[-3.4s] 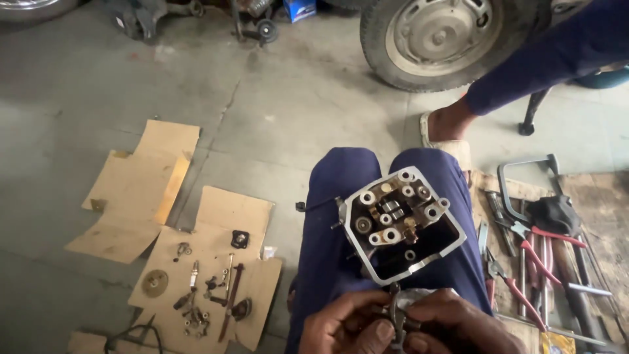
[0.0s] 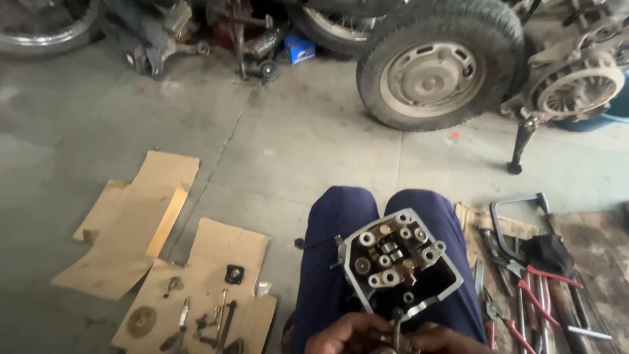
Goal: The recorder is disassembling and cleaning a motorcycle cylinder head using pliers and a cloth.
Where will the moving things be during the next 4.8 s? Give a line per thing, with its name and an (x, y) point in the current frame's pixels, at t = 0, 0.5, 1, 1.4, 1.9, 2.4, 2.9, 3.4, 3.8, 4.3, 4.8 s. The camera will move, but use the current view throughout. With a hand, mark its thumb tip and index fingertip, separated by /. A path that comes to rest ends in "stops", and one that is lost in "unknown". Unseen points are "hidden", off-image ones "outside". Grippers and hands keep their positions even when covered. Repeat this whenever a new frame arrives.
metal rocker arm with shaft: (396, 339) (402, 326) (426, 330) (404, 342) (413, 341) (407, 332) (411, 333) stops
left hand: (373, 341)/(385, 328) (393, 334)/(393, 317) (391, 339)/(395, 324) (391, 342)/(394, 329) (403, 342)/(405, 329) (400, 335)/(403, 324) (402, 337)/(402, 323) (398, 329)/(400, 319) (401, 329)/(400, 320) stops

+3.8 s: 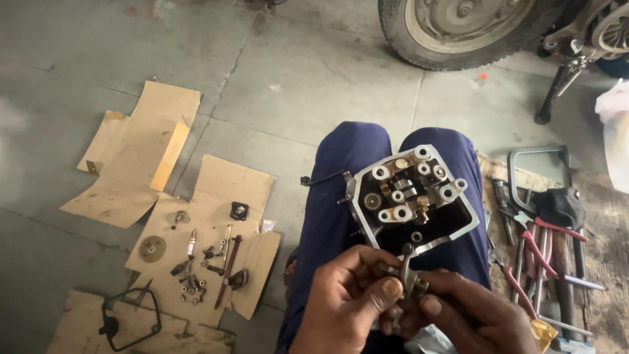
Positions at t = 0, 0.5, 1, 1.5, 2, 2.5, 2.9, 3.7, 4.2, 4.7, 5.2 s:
metal rocker arm with shaft: (407, 278) (413, 281) (411, 280) (410, 282) (409, 279) (410, 280) (413, 282) (420, 283) (433, 305) (449, 291) (446, 302)
left hand: (400, 282)/(400, 272) (405, 286)/(404, 275) (403, 286)/(403, 273) (403, 286)/(403, 274) (402, 285)/(401, 272) (403, 285)/(403, 273) (406, 287)/(407, 274) (411, 287)/(413, 274) (434, 316)/(432, 301) (427, 288)/(439, 279) (433, 308)/(428, 301)
right hand: (425, 305)/(418, 284) (422, 309)/(423, 291) (425, 304)/(421, 281) (419, 302)/(422, 286) (422, 306)/(416, 280) (419, 307)/(424, 285) (422, 311)/(418, 287) (430, 309)/(435, 291) (455, 304)/(441, 279) (487, 302)/(481, 290) (470, 309)/(473, 304)

